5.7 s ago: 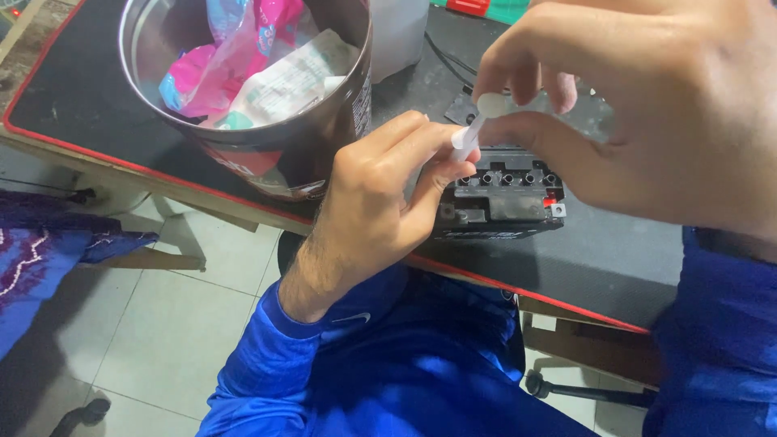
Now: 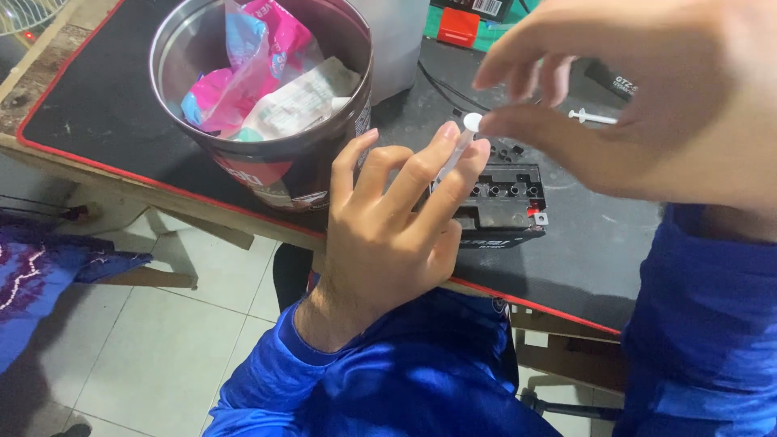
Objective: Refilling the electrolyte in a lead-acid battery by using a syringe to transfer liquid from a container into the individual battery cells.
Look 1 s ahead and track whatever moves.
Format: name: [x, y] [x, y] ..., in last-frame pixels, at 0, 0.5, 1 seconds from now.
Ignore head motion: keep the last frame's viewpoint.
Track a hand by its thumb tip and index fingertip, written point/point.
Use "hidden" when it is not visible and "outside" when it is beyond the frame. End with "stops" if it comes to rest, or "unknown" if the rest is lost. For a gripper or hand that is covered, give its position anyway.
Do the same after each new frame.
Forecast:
left hand: [428, 196]/[481, 149] [420, 204]/[446, 156] [303, 185]/[113, 104]

